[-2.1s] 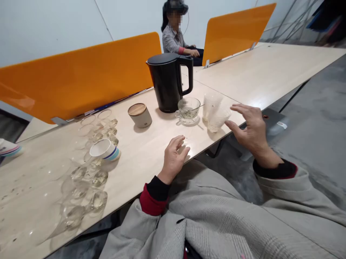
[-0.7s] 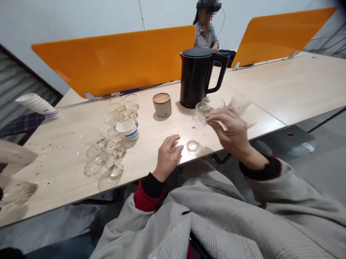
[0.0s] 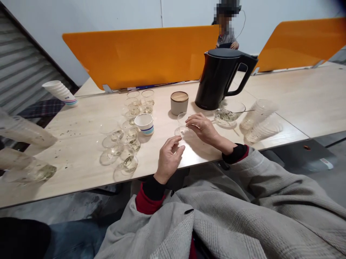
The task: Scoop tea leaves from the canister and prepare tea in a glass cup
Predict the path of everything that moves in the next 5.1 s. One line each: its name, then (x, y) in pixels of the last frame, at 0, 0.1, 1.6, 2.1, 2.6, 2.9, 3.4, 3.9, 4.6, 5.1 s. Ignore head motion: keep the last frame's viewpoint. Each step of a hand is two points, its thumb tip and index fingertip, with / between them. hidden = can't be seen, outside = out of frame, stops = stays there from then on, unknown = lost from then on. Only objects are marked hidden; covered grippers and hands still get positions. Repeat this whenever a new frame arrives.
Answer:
beige tea canister: (180, 105) (180, 105) (178, 104) (188, 120) (194, 147) (195, 145) (199, 145) (198, 145) (199, 146) (201, 147)
round wooden lid: (180, 96) (180, 96) (177, 95) (194, 112) (197, 141) (200, 139) (244, 122) (234, 139) stops
long golden spoon: (241, 112) (241, 112) (241, 112) (241, 112) (241, 112) (241, 112) (241, 112) (241, 112) (230, 115) (232, 135)
left hand: (183, 146)/(184, 139) (183, 146)/(184, 139) (184, 147)/(185, 140) (172, 149)/(162, 132) (205, 160)/(190, 136) (207, 156)/(192, 134) (205, 157)/(191, 134) (204, 156)/(189, 134) (205, 158)/(190, 135) (207, 159)/(192, 134)
right hand: (187, 125)/(185, 128) (189, 125)/(186, 128) (171, 98)/(176, 90) (184, 125)/(184, 93) (192, 152)/(190, 128) (190, 152)/(190, 128) (229, 128)/(231, 113) (224, 136)/(235, 121) (243, 101)/(238, 106) (266, 140)/(256, 142)

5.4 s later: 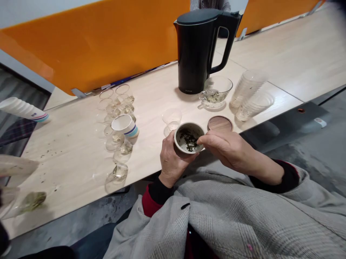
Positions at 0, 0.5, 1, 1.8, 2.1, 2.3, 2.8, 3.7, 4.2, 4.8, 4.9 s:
beige tea canister: (189, 140) (189, 140) (189, 140) (188, 138) (188, 137) (187, 138) (187, 138) (187, 140) (207, 100) (162, 95) (160, 96)
long golden spoon: (196, 142) (197, 146) (203, 128) (181, 115) (183, 109) (180, 114) (223, 86) (220, 93) stops
left hand: (198, 151)/(177, 129) (199, 151)/(177, 130) (199, 150)/(177, 130) (195, 149)/(174, 129) (195, 149)/(174, 130) (195, 149)/(174, 129) (193, 149)/(175, 130) (197, 151)/(176, 131) (196, 151)/(185, 135) (193, 150)/(186, 138) (193, 150)/(187, 138)
right hand: (207, 144)/(196, 147) (210, 146)/(206, 153) (222, 113)/(223, 117) (193, 111)/(190, 116) (200, 109)/(195, 114) (195, 114)/(189, 118) (239, 80)/(235, 86) (184, 158)/(183, 122) (199, 120)/(214, 69) (161, 99)/(162, 76) (160, 101)/(161, 79)

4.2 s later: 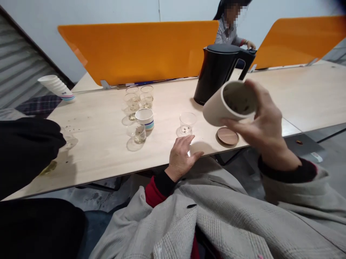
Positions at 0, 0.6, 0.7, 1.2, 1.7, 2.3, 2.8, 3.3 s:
beige tea canister: (230, 104) (180, 100) (178, 101) stops
round wooden lid: (228, 136) (228, 136) (228, 136) (228, 136) (228, 136) (222, 133) (222, 126) (188, 89)
left hand: (205, 152)/(196, 136) (201, 151)/(197, 139) (201, 152)/(197, 140) (199, 151)/(196, 140) (190, 143)/(187, 131) (192, 129)/(180, 111) (188, 129)/(182, 117) (183, 133)/(178, 121)
right hand: (218, 120)/(238, 84) (179, 103)/(183, 85) (177, 104)/(182, 87) (178, 104)/(176, 87) (216, 129)/(215, 115) (216, 137)/(218, 128) (214, 127)/(216, 113) (182, 93)/(183, 79)

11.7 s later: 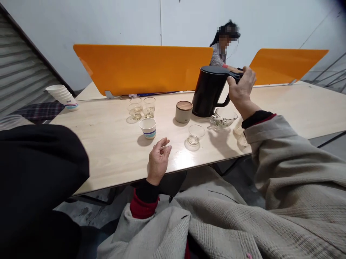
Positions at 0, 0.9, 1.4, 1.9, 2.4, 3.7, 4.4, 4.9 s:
long golden spoon: (228, 119) (228, 119) (229, 120) (231, 121) (204, 135) (208, 134) (226, 121) (231, 120)
left hand: (170, 145)/(167, 139) (173, 149)/(172, 142) (173, 149)/(171, 141) (173, 149)/(173, 142) (173, 149)/(173, 142) (173, 149)/(173, 143) (173, 149)/(172, 143) (186, 146)/(183, 133)
right hand: (227, 77)/(236, 71) (193, 144)/(194, 125) unknown

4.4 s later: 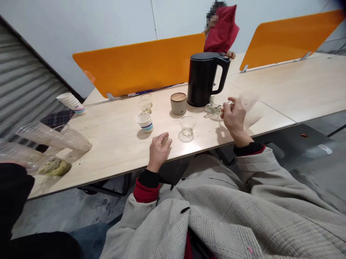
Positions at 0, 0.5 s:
left hand: (170, 140)/(169, 134) (183, 136)/(180, 124)
right hand: (225, 102)/(226, 101) (195, 130)/(192, 126)

